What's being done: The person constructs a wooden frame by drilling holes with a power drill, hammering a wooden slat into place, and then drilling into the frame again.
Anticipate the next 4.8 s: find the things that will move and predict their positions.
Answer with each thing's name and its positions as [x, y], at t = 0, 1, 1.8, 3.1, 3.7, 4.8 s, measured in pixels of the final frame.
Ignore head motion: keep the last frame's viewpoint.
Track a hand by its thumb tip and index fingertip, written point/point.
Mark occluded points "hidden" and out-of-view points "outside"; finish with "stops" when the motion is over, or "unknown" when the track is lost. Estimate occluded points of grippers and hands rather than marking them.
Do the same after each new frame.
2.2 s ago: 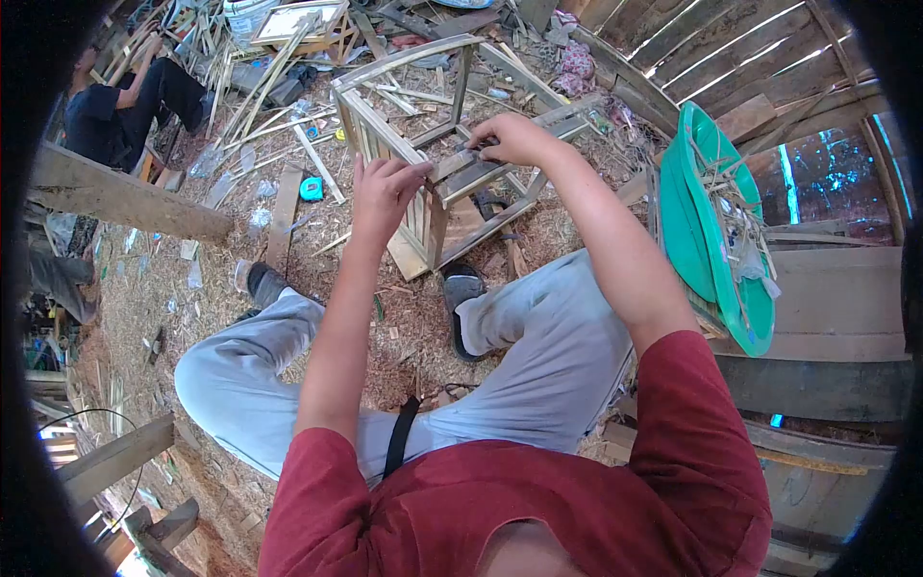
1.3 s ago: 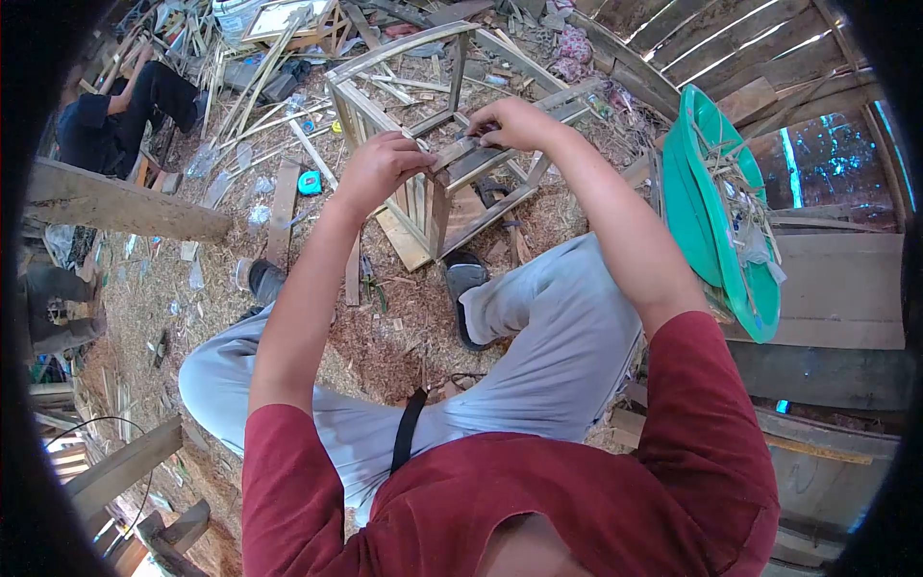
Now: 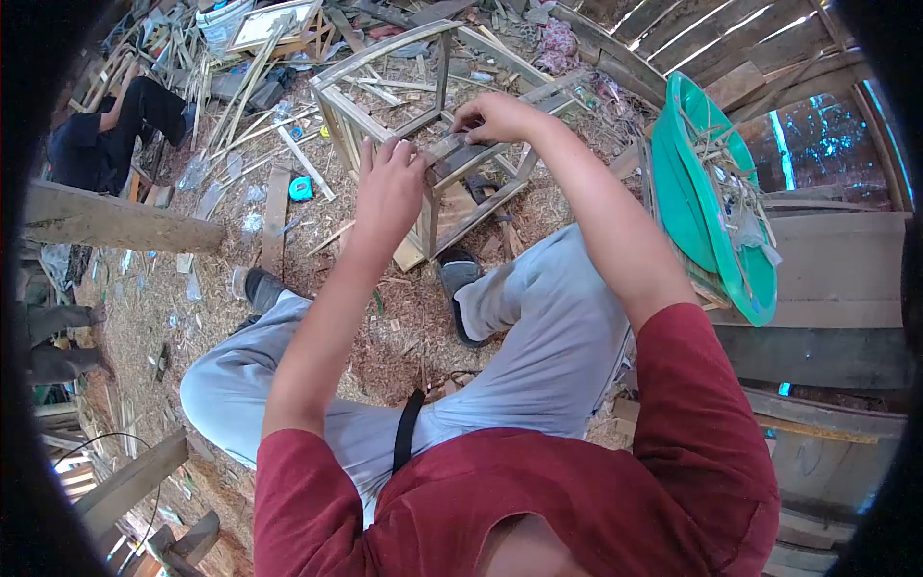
red power drill: hidden [589, 345] [552, 325] [651, 195] [653, 50] [633, 130]
flat wooden slat: [525, 101] [508, 110] [508, 110] [508, 110] [505, 118] [525, 114]
left hand: [414, 172]/[423, 158] [534, 202]/[542, 187] [645, 267]/[645, 265] [412, 175]/[409, 141] [415, 181]/[422, 153] [465, 145]/[469, 119]
right hand: [469, 143]/[454, 129] [627, 295]/[625, 287] [535, 335]/[547, 330] [664, 243]/[679, 198] [695, 150]/[702, 102] [667, 185]/[650, 170]

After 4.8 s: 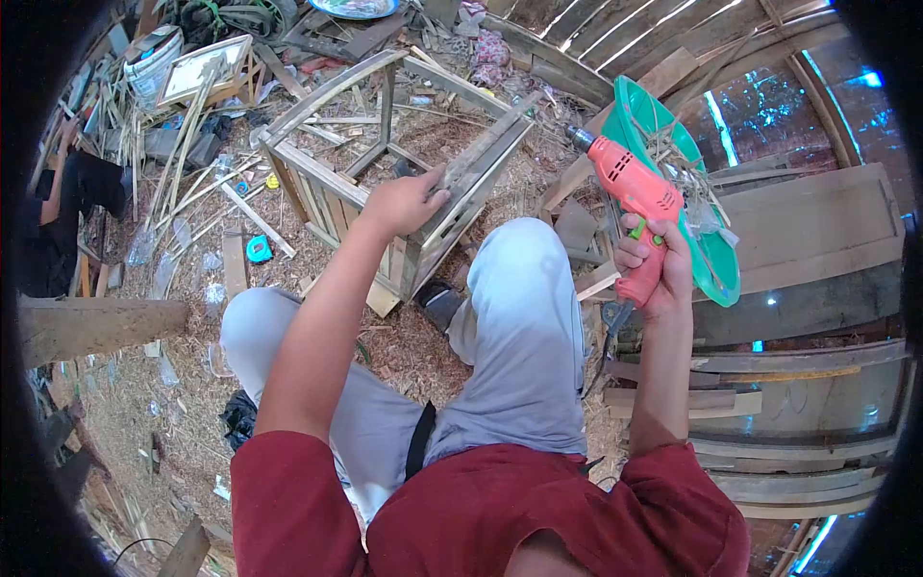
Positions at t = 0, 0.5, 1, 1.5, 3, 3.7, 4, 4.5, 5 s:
red power drill: [637, 192] [642, 200] [630, 202] [637, 202] [613, 228] [661, 274] [658, 276] [607, 255] [539, 240]
flat wooden slat: [483, 143] [478, 143] [479, 144] [480, 144] [473, 149] [471, 152] [471, 154] [474, 153] [466, 163]
left hand: [445, 196]/[442, 165] [443, 191]/[443, 164] [444, 192]/[442, 166] [443, 192]/[441, 167] [412, 202]/[414, 186] [390, 241]/[413, 205] stops
right hand: [654, 222]/[635, 207] [653, 234]/[638, 214] [645, 237]/[627, 219] [650, 238]/[635, 218] [626, 268]/[611, 233] [662, 296]/[652, 261] [660, 302]/[652, 258] [637, 289]/[625, 236] [600, 274]/[585, 220]

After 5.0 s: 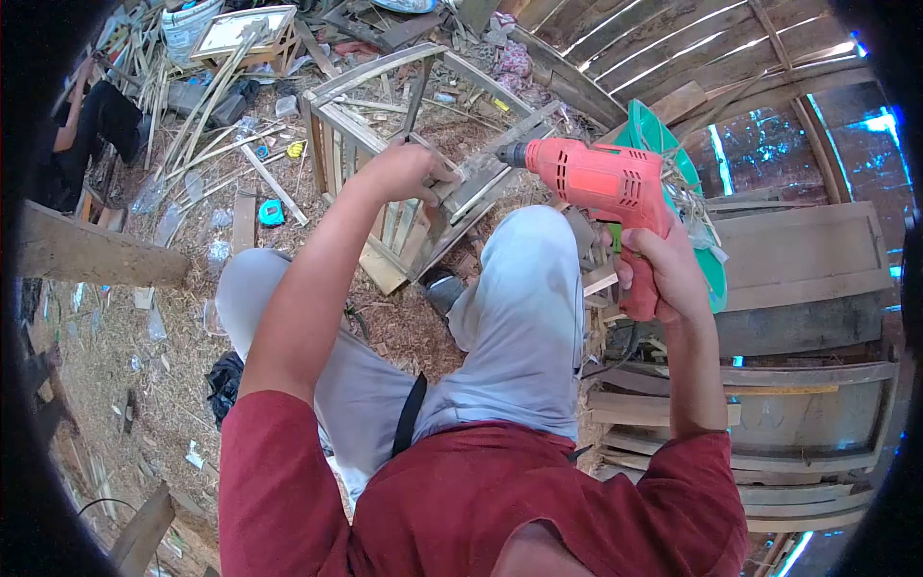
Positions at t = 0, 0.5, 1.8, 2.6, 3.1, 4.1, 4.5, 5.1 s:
red power drill: [601, 179] [596, 181] [521, 156] [511, 151] [510, 148] [504, 140] stops
flat wooden slat: [490, 156] [491, 158] [448, 191] stops
right hand: [625, 234]/[613, 194] [626, 221]/[615, 194] [543, 164]/[540, 129] [530, 159]/[530, 125] [528, 154]/[527, 121] [521, 158]/[520, 118] stops

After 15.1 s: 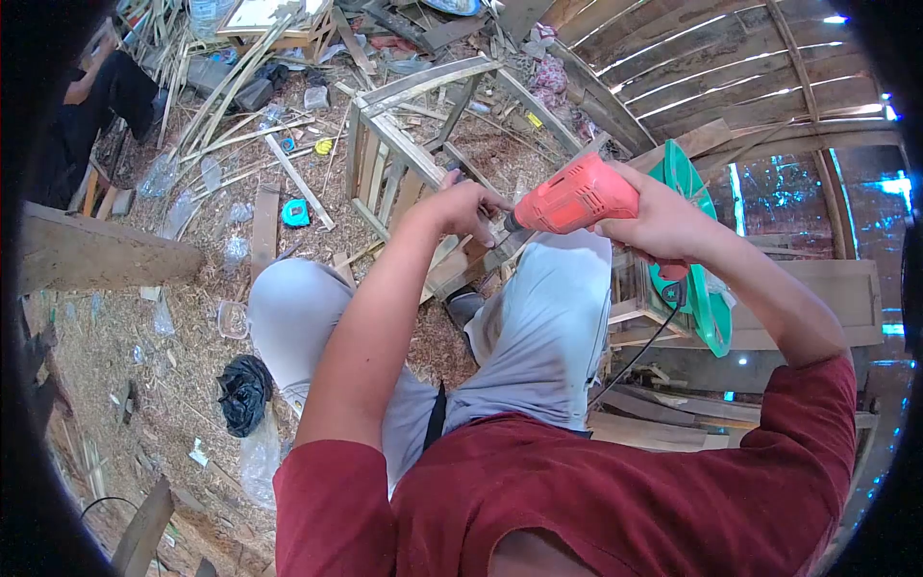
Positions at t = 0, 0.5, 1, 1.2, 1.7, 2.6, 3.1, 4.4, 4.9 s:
red power drill: [580, 195] [580, 196] [580, 197] [579, 196] [586, 203] [658, 203] [715, 270] [542, 333] [546, 331]
flat wooden slat: [500, 231] [501, 231] [502, 232] [501, 231] [498, 232] [529, 200] [554, 184] stops
left hand: [486, 248]/[511, 214] [485, 248]/[511, 214] [485, 248]/[513, 213] [485, 248]/[512, 212] [494, 247]/[510, 215] [495, 248]/[512, 214] [500, 259]/[512, 243] [459, 275]/[475, 235] [423, 316]/[414, 294]
right hand: [605, 231]/[593, 173] [603, 231]/[592, 171] [602, 232]/[591, 173] [602, 231]/[589, 173] [611, 239]/[595, 187] [673, 242]/[675, 188] [718, 299]/[731, 266] [539, 345]/[539, 345] [511, 310]/[516, 296]

